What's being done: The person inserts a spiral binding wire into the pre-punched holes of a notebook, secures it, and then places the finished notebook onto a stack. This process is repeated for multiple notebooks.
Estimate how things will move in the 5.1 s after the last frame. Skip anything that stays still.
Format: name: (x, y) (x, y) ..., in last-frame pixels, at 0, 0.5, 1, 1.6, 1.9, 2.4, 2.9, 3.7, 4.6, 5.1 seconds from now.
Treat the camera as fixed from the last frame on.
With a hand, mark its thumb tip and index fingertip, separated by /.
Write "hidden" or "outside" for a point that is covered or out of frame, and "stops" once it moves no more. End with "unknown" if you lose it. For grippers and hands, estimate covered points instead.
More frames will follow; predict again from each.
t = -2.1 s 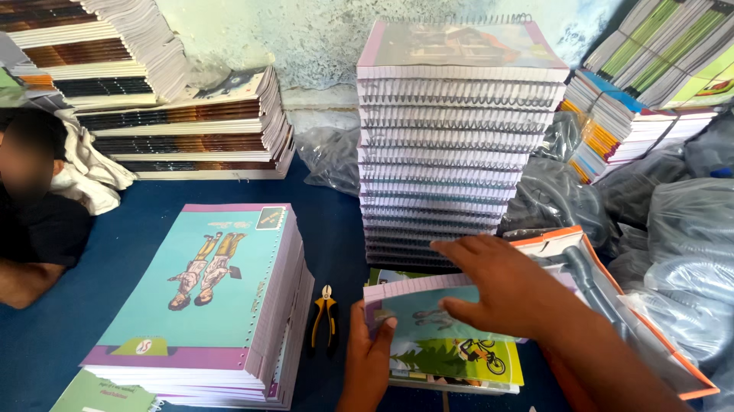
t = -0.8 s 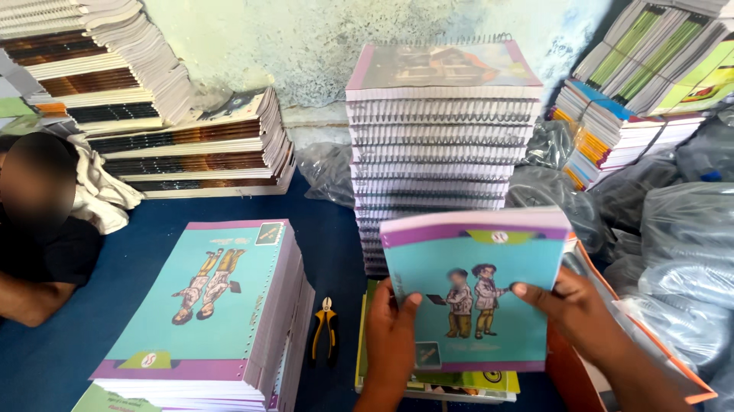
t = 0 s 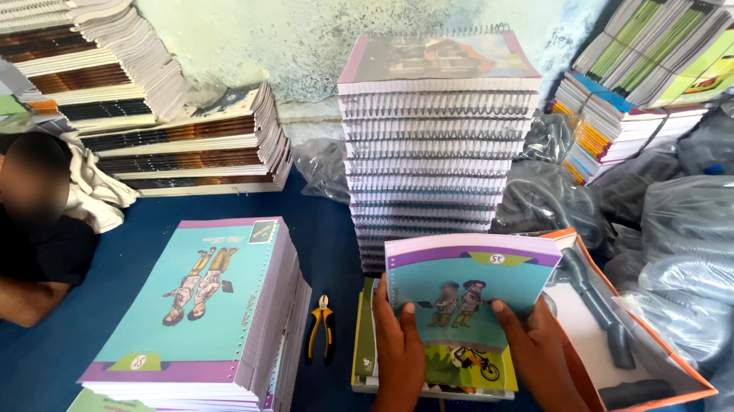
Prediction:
teal and purple punched notebook: (464, 295) (452, 294) (453, 311) (453, 314) (449, 323) (442, 347) (433, 347) (441, 345) stops
left hand: (406, 301)/(387, 277) (409, 302)/(401, 289) (416, 329)/(409, 322) (416, 335)/(409, 329) (429, 354)/(416, 342) (447, 378)/(440, 374) (448, 380)/(446, 379) (424, 369)/(427, 370) (402, 367)/(412, 369) (419, 376)/(429, 379)
right hand: (498, 306)/(500, 288) (493, 283)/(499, 269) (477, 279)/(482, 269) (473, 283)/(478, 268) (459, 283)/(461, 258) (427, 312)/(417, 288) (422, 315)/(401, 278) (503, 288)/(504, 282) (608, 347)/(608, 345) (585, 335)/(576, 325)

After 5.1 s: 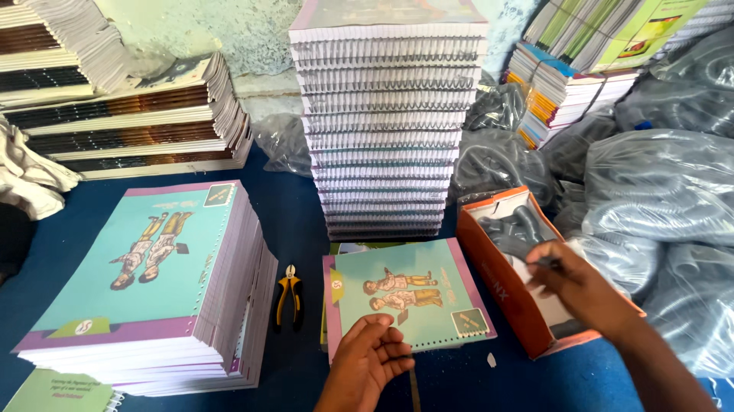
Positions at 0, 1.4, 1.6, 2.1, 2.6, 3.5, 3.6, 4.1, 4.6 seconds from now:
gray spiral binding coil: (548, 263) (399, 395) (405, 385) (413, 384) (402, 389) (353, 358) (348, 358) (394, 389) (393, 392)
left hand: (383, 317)/(393, 322) (405, 411)/(404, 402) (395, 397)/(399, 400) (390, 400)/(397, 398) (384, 395)/(386, 391) (296, 364)/(302, 374) (283, 364)/(289, 373) (376, 374)/(390, 386) (390, 381)/(396, 371)
right hand: (535, 272)/(528, 264) outside/(418, 408) (440, 391)/(431, 396) (462, 352)/(446, 358) (471, 342)/(466, 357) (589, 297)/(583, 300) (592, 298)/(585, 301) (455, 343)/(461, 355) (433, 387)/(432, 370)

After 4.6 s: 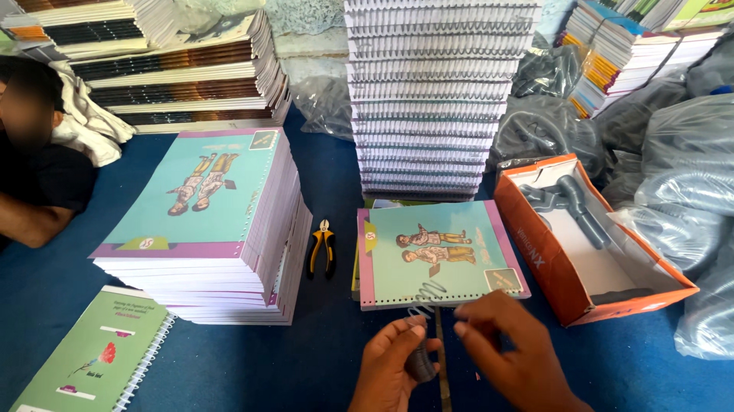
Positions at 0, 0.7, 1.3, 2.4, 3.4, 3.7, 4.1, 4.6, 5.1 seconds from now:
gray spiral binding coil: (420, 340) (431, 325) (444, 324) (463, 320) (447, 307) (454, 311) (444, 312) (449, 319) (457, 322)
left hand: (417, 328)/(423, 323) (435, 344)/(433, 328) (451, 350)/(444, 324) (436, 352)/(445, 337) (413, 340)/(410, 333) (438, 340)/(443, 333) (441, 333)/(436, 320) (448, 343)/(439, 330) (450, 335)/(434, 322)
right hand: (462, 332)/(462, 316) (448, 352)/(435, 322) (463, 328)/(462, 328) (505, 288)/(499, 301) (542, 275)/(532, 282) (486, 298)/(482, 294) (456, 338)/(450, 318) (448, 338)/(449, 336) (495, 299)/(492, 305)

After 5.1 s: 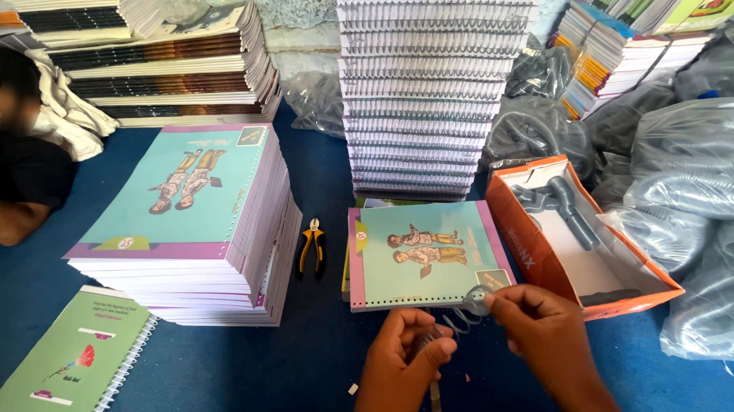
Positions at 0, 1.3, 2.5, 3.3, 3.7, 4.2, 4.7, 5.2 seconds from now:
gray spiral binding coil: (454, 323) (446, 313) (435, 319) (478, 316) (460, 289) (451, 286) (449, 313) (445, 311)
left hand: (447, 336)/(431, 323) (423, 323)/(424, 318) (433, 329)/(416, 317) (445, 344)/(445, 340) (371, 300)/(377, 308) (354, 293)/(362, 299) (434, 329)/(435, 330) (435, 327)/(433, 326)
right hand: (492, 300)/(489, 306) (485, 296)/(484, 302) (453, 348)/(448, 327) (518, 277)/(516, 290) (549, 259)/(550, 277) (548, 261)/(536, 270) (470, 311)/(470, 301) (456, 349)/(453, 331)

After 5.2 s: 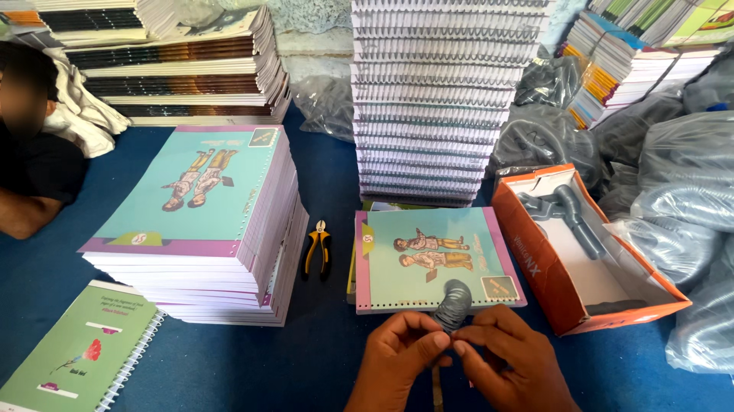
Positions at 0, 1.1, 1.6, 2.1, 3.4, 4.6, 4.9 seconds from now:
gray spiral binding coil: (451, 315) (455, 308) (475, 285) (448, 272) (457, 323) (362, 354) (333, 345)
left hand: (440, 330)/(438, 329) (440, 328)/(441, 326) (379, 296)/(388, 302) (254, 287)/(264, 288) (405, 337)/(411, 342) (390, 330)/(398, 323) (349, 318)/(369, 319)
right hand: (461, 352)/(458, 335) (486, 318)/(485, 314) (563, 276)/(559, 287) (596, 264)/(603, 274) (497, 311)/(496, 316) (417, 387)/(410, 371) (396, 346)/(405, 335)

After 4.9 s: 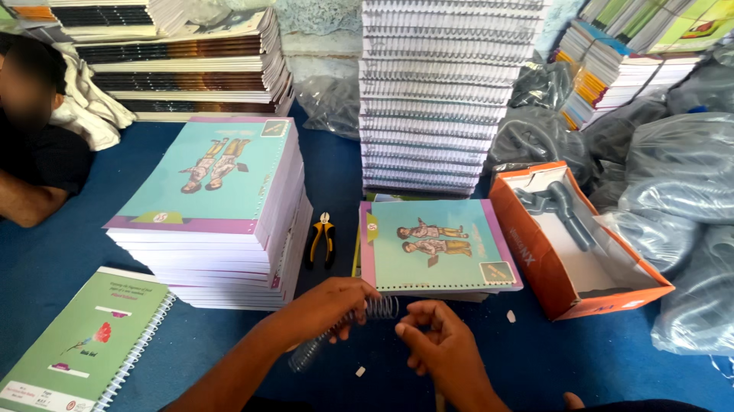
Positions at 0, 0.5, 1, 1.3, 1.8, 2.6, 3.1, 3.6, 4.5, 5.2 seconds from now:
gray spiral binding coil: (342, 324) (381, 320) (386, 329) (391, 321) (350, 315) (310, 332) (314, 332) (329, 321) stops
left hand: (358, 298)/(375, 301) (384, 326)/(395, 308) (399, 341)/(397, 324) (403, 333)/(404, 312) (373, 322)/(373, 301) (353, 291)/(356, 298) (357, 290)/(357, 301) (360, 280)/(362, 296) stops
right hand: (401, 324)/(409, 316) (403, 319)/(399, 317) (415, 323)/(411, 331) (423, 315)/(414, 323) (381, 313)/(374, 319) (362, 301)/(355, 304) (364, 300)/(360, 305) (367, 298)/(357, 304) (368, 294)/(357, 299) (364, 289)/(358, 294)

